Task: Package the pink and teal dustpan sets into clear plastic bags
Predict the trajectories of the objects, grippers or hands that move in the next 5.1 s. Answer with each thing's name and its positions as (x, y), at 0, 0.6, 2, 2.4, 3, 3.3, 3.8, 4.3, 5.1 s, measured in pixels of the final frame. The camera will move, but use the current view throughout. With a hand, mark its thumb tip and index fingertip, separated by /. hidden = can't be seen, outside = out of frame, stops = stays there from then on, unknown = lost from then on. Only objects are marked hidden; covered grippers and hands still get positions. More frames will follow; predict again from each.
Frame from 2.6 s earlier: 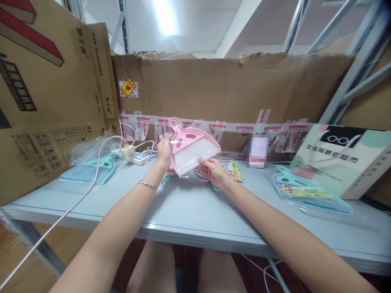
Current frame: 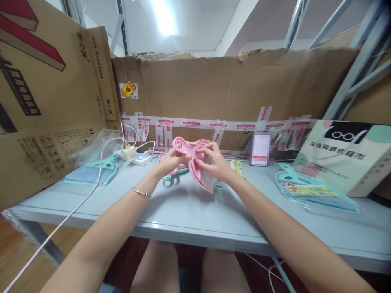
pink dustpan: (195, 161) (175, 144) (181, 163) stops
pink hand brush: (199, 163) (212, 154) (209, 172) stops
teal dustpan: (310, 190) (310, 190) hidden (304, 164) (195, 155) (189, 148) (195, 151) (195, 151) (195, 176)
teal hand brush: (309, 188) (309, 188) hidden (302, 161) (194, 154) (188, 147) (194, 150) (195, 150) (194, 175)
clear plastic bag: (315, 195) (315, 195) hidden (312, 176) (201, 161) (194, 152) (198, 154) (197, 155) (191, 180)
yellow-green label card: (310, 190) (310, 190) hidden (304, 169) (198, 156) (192, 148) (197, 154) (199, 160) (210, 175)
left hand: (193, 157)/(197, 147) (176, 143)/(167, 139) (175, 150)/(179, 149) (180, 149)/(183, 146) (183, 142)/(182, 146) (172, 135)/(175, 140) (174, 134)/(181, 139) (173, 137)/(178, 137) (178, 156)/(179, 155)
right hand: (197, 162)/(196, 155) (216, 158)/(211, 157) unknown

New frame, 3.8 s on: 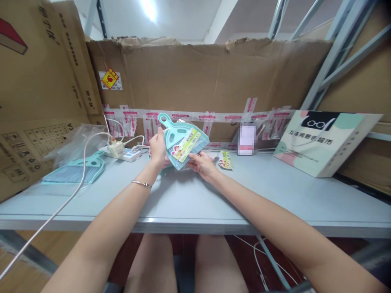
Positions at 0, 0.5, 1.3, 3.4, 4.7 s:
teal dustpan: (183, 142) (184, 143) (184, 167) (197, 146) (200, 159)
teal hand brush: (182, 141) (183, 141) (183, 166) (197, 144) (204, 157)
clear plastic bag: (186, 146) (186, 147) (180, 172) (77, 142) (77, 142)
yellow-green label card: (186, 145) (187, 151) (199, 166) (213, 143) hidden
left hand: (162, 126)/(170, 132) (161, 129)/(167, 130) (167, 149)/(169, 148) unknown
right hand: (188, 153)/(191, 151) (188, 153)/(192, 149) (201, 165)/(195, 155) (212, 148)/(210, 142) (199, 151)/(201, 147)

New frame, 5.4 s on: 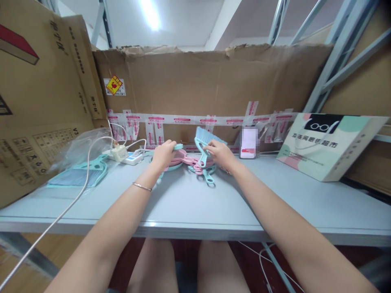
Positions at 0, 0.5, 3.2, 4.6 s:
teal dustpan: (173, 148) (164, 155) (169, 172) (171, 148)
teal hand brush: (206, 143) (202, 160) (202, 157) (205, 152)
left hand: (177, 150)/(175, 150) (187, 167)/(193, 159) (160, 128)/(163, 128) (161, 137)/(160, 137)
right hand: (210, 152)/(203, 151) (207, 161)/(198, 158) (210, 156)/(208, 145) (216, 152)/(212, 152)

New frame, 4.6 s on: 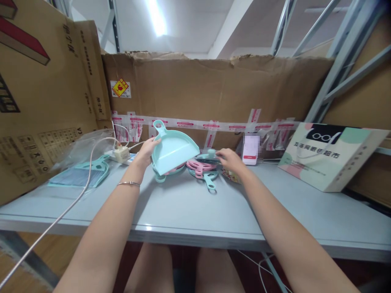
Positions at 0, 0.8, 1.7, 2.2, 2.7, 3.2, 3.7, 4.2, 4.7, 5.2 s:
teal dustpan: (173, 151) (189, 170) (191, 174) (192, 176) (190, 173) (187, 166) (185, 167) (183, 165) (185, 155) (187, 156)
teal hand brush: (208, 156) (189, 165) (192, 170) (192, 173) (190, 170) (186, 163) (184, 163) (182, 162) (183, 154) (185, 154)
yellow-green label card: (230, 174) (230, 174) (230, 174) (230, 174) (230, 174) (230, 174) (241, 176) (195, 160) stops
left hand: (165, 140)/(164, 139) (184, 146)/(187, 149) (193, 158)/(194, 156) (195, 155)/(190, 160) (191, 154)/(186, 158) (183, 148)/(180, 152) (183, 149)/(178, 153) (180, 147)/(178, 150) (172, 143)/(173, 146) (173, 142)/(173, 146)
right hand: (218, 157)/(215, 156) (195, 151)/(194, 152) (194, 154)/(196, 158) (192, 156)/(197, 164) (192, 159)/(191, 160) (228, 162)/(236, 164) (232, 169)/(240, 161) (195, 152)/(194, 150) (192, 157)/(191, 151) (193, 160)/(209, 152)

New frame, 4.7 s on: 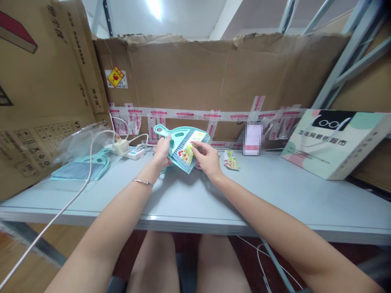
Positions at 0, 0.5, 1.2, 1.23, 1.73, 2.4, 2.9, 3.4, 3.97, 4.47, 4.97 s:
teal dustpan: (185, 146) (187, 147) (188, 146) (188, 146) (188, 146) (181, 143) (186, 142) (188, 144) (194, 146) stops
teal hand brush: (183, 146) (185, 145) (186, 144) (186, 144) (186, 144) (182, 143) (185, 141) (186, 142) (193, 143) (192, 144) (190, 146)
clear plastic bag: (81, 141) (81, 141) (81, 141) (81, 141) (81, 141) (81, 141) (81, 141) (81, 141) (81, 141) (80, 143) (76, 133)
yellow-green label card: (191, 146) (194, 146) (192, 143) (192, 143) (193, 144) (213, 138) (190, 146) (194, 143) (196, 144) (200, 141) (198, 142)
left hand: (171, 135)/(173, 137) (173, 133)/(173, 137) (173, 136)/(174, 140) (173, 136)/(174, 140) (173, 134)/(174, 140) (168, 132)/(169, 136) (172, 133)/(173, 139) (172, 135)/(173, 140) (196, 150)/(188, 141) (90, 114)/(94, 114) (58, 117)/(59, 118)
right hand: (192, 148)/(191, 142) (193, 151)/(209, 142) (195, 147)/(194, 144) (194, 147)/(194, 144) (194, 146)/(192, 144) (211, 137)/(215, 137) (189, 147)/(197, 155) (196, 144)/(203, 145) (198, 144)/(198, 143) (197, 146)/(199, 143) (195, 147)/(196, 145)

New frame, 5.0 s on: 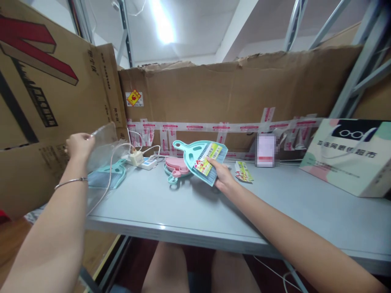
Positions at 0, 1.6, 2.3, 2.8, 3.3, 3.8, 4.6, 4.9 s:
teal dustpan: (202, 159) (210, 158) (201, 162) (207, 161) (211, 159) (204, 161) (201, 164) (199, 160)
teal hand brush: (200, 157) (208, 156) (199, 160) (205, 159) (210, 157) (203, 158) (201, 161) (199, 158)
clear plastic bag: (101, 146) hidden (168, 138) (191, 147) (194, 150) (189, 148) (198, 151) (197, 151)
yellow-green label card: (208, 158) (216, 156) (209, 160) (212, 160) (216, 159) (206, 162) (203, 162) (200, 157)
right hand: (206, 159)/(207, 157) (213, 158)/(210, 156) (205, 163)/(200, 160) (210, 160)/(210, 157) (213, 160)/(216, 158) (219, 155)/(218, 153) (212, 159)/(212, 161) (213, 165)/(208, 163)

